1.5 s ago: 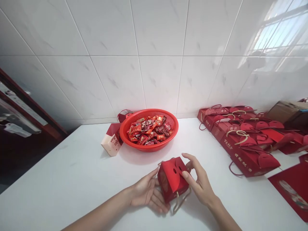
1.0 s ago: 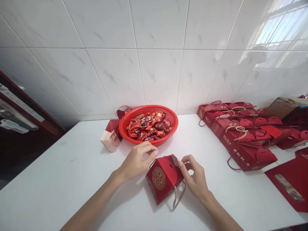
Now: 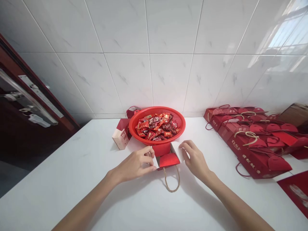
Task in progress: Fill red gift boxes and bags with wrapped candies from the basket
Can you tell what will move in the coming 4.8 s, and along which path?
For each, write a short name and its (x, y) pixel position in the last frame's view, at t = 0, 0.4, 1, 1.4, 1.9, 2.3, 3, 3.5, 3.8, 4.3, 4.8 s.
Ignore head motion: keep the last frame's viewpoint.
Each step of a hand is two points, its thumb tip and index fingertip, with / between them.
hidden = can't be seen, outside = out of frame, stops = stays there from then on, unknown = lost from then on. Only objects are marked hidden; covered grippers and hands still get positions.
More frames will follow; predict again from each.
red gift box with gold rope handle: (167, 159) (167, 164) (165, 168) (163, 172) (162, 167) stops
left hand: (156, 166)/(151, 172) (160, 166)/(155, 177) (161, 179)/(162, 155) (161, 165)/(158, 157) (155, 161)/(157, 155) (151, 144)/(153, 142) (153, 129)/(158, 127) (153, 113)/(156, 111) (158, 122)/(159, 119) (155, 118)/(159, 116) (155, 116)/(161, 115)
right hand: (185, 149)/(179, 150) (172, 159)/(171, 161) (177, 168)/(173, 168) (174, 181)/(173, 175) (171, 172)/(168, 163) (174, 169)/(172, 159) (157, 123)/(159, 122) (168, 114)/(170, 115) (169, 113)/(171, 115) (168, 116)/(170, 116) (166, 117)/(167, 115)

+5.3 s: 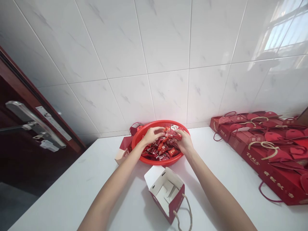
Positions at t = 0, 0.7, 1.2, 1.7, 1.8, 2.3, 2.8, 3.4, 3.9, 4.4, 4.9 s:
red gift box with gold rope handle: (167, 194) (167, 194) (167, 194) (167, 194) (167, 194) (167, 194) (167, 194) (167, 194) (167, 198) (168, 198) (176, 204)
handful of red wrapped candies: (173, 133) (175, 132) (174, 133) (177, 133) (176, 132) (175, 134) (170, 137) (164, 201) stops
red and gold wrapped candy: hidden hidden hidden hidden hidden (158, 140) (156, 142) (151, 161) hidden hidden hidden
left hand: (164, 134)/(166, 130) (167, 134)/(166, 133) (165, 132)/(165, 132) (157, 148)/(166, 147) (158, 150)/(164, 146) (165, 136)/(160, 136) (160, 135)/(157, 138) (157, 155)/(156, 156) (165, 181)/(171, 180) (157, 187)/(156, 175) (169, 216)/(167, 198)
right hand: (175, 130)/(176, 130) (171, 130)/(172, 130) (171, 130)/(172, 130) (176, 129)/(179, 130) (176, 129)/(178, 131) (173, 130)/(176, 131) (167, 137)/(167, 136) (162, 165)/(168, 173) (172, 173)/(174, 178) unknown

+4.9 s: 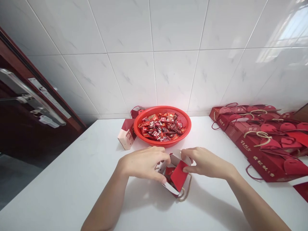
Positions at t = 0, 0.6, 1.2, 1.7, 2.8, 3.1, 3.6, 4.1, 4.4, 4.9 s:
red gift box with gold rope handle: (174, 176) (172, 176) (173, 175) (173, 169) (188, 161) (195, 160) (302, 202) outside outside outside
left hand: (169, 183)/(167, 171) (169, 171)/(163, 165) (174, 171)/(167, 165) (173, 165)/(164, 160) (191, 161)/(189, 137) (192, 159)/(188, 154) (201, 177)/(200, 167) (197, 183)/(198, 175) (191, 182)/(193, 176) (185, 186)/(187, 178)
right hand: (185, 167)/(186, 166) (185, 171)/(187, 172) (185, 169)/(188, 168) (188, 166)/(192, 170) (188, 145)/(191, 149) (195, 144)/(198, 147) outside outside outside outside

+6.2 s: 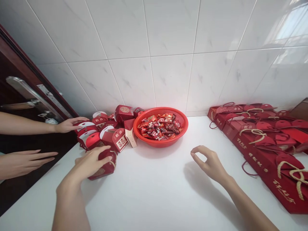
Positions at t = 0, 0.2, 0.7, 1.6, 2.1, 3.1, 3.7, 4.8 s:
red gift box with short rope handle: (102, 166) (113, 163) (162, 164) (160, 170) (157, 173) (156, 182) (165, 162) (165, 167)
left hand: (110, 153)/(110, 148) (122, 155)/(123, 149) (163, 161)/(172, 152) (154, 152)/(158, 156) (156, 162)/(159, 155) (146, 188)/(159, 160) (159, 176)/(166, 155) (152, 141)/(157, 131)
right hand: (193, 153)/(192, 156) (189, 156)/(187, 160) (163, 158)/(161, 147) (175, 150)/(167, 148) (170, 156)/(167, 157) (169, 192)/(167, 187) (175, 168)/(167, 158) (160, 123)/(162, 125)

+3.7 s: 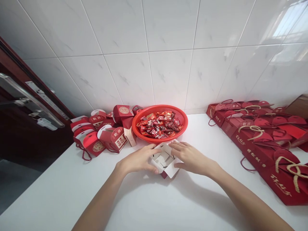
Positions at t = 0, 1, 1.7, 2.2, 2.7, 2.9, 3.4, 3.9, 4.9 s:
handful of red and white wrapped candies: hidden (160, 120) (164, 122) (167, 118) (168, 117) (169, 117) (167, 118) stops
left hand: (160, 175)/(166, 154) (152, 139)/(157, 130) (159, 121)/(159, 116) (155, 118)/(155, 113) (158, 126)/(158, 112) (159, 127)/(158, 112) (159, 124)/(157, 112) (160, 125)/(158, 112) (159, 123)/(159, 115)
right hand: (176, 166)/(168, 156) (161, 122)/(162, 123) (165, 125)/(162, 122) (167, 114)/(167, 115) (168, 113)/(170, 114) (166, 115)/(167, 115) (164, 115)/(161, 117) (164, 120)/(166, 118) (165, 116)/(163, 115)

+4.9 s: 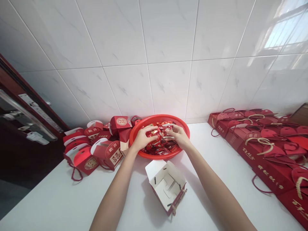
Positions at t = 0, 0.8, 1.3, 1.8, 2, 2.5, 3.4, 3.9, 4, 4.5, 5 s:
handful of red and white wrapped candies: (166, 132) (164, 134) (163, 136) (162, 133) (164, 132) (169, 129) (172, 127) (171, 127) (171, 127) (172, 126) (173, 124)
left hand: (159, 135)/(159, 126) (159, 135)/(158, 127) (160, 134)/(160, 133) (156, 129)/(158, 128) (156, 130)/(158, 128) (147, 140)/(150, 140) (152, 150)/(157, 144) (156, 141)/(156, 146) (157, 140)/(156, 145) (153, 128)/(152, 133) unknown
right hand: (165, 129)/(164, 127) (161, 137)/(160, 131) (159, 143)/(157, 135) (161, 137)/(158, 132) (162, 135)/(159, 130) (166, 127)/(165, 126) (169, 124)/(169, 125) (169, 125)/(167, 125) (169, 124)/(168, 125) (169, 124)/(169, 125) (174, 122)/(173, 121)

